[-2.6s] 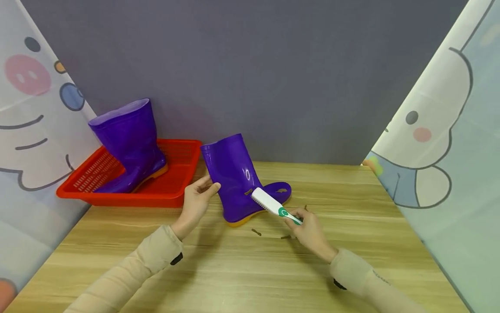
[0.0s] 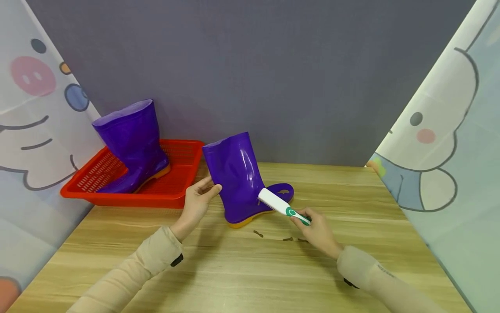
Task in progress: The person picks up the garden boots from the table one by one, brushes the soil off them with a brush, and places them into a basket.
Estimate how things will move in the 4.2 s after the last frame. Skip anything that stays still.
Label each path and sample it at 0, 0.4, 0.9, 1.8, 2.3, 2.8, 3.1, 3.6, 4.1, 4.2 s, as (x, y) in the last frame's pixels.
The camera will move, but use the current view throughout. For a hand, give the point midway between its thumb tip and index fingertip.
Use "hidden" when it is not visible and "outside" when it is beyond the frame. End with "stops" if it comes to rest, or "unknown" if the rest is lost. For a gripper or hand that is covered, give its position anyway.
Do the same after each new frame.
purple rubber boot: (239, 183) (240, 183) (239, 184) (239, 183) (241, 184) (247, 179) (245, 175) (244, 172) (231, 163) (230, 163)
white and green brush: (284, 207) (293, 207) (290, 211) (295, 214) (302, 202) (306, 206) (307, 207) (311, 207) stops
left hand: (217, 181) (217, 180) (217, 181) (217, 181) (218, 181) (223, 153) (223, 142) (221, 131) (209, 112) (206, 109)
right hand: (295, 222) (303, 222) (300, 225) (305, 229) (311, 218) (316, 221) (317, 222) (321, 222) stops

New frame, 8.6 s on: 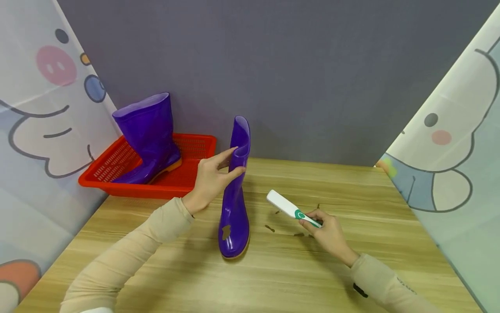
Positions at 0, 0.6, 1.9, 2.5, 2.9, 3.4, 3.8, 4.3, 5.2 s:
white and green brush: (294, 210) (260, 219) (254, 221) (256, 234) (250, 221) (254, 236) (256, 224) (259, 236) (258, 231)
left hand: (240, 159) (237, 160) (225, 158) (226, 163) (222, 158) (223, 162) (221, 158) stops
right hand: (304, 225) (272, 233) (266, 238) (270, 246) (264, 236) (267, 248) (269, 240) (273, 248) (271, 244)

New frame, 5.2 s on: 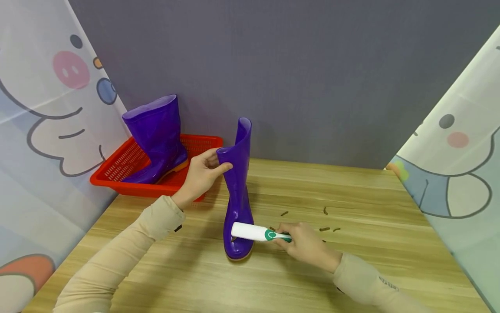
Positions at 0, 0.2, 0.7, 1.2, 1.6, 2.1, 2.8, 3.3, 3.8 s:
purple rubber boot: (237, 190) (239, 189) (239, 189) (238, 189) (238, 189) (238, 188) (240, 189) (240, 180) (259, 170)
white and green brush: (262, 233) (268, 236) (258, 229) (281, 228) (275, 220) (286, 225) (302, 210) (308, 207) (311, 208)
left hand: (229, 159) (229, 159) (230, 159) (229, 158) (229, 158) (229, 157) (231, 153) (236, 139) (249, 125)
right hand: (274, 246) (281, 248) (273, 242) (295, 242) (287, 235) (300, 239) (315, 226) (320, 223) (323, 223)

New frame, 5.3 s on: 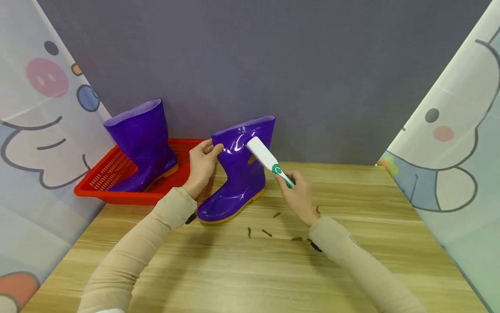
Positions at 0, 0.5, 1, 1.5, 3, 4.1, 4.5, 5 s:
white and green brush: (271, 163) (267, 167) (276, 171) (264, 162) (260, 169) (261, 166) (263, 169) (271, 167)
right hand: (280, 177) (275, 180) (285, 184) (273, 174) (270, 181) (270, 178) (273, 181) (282, 179)

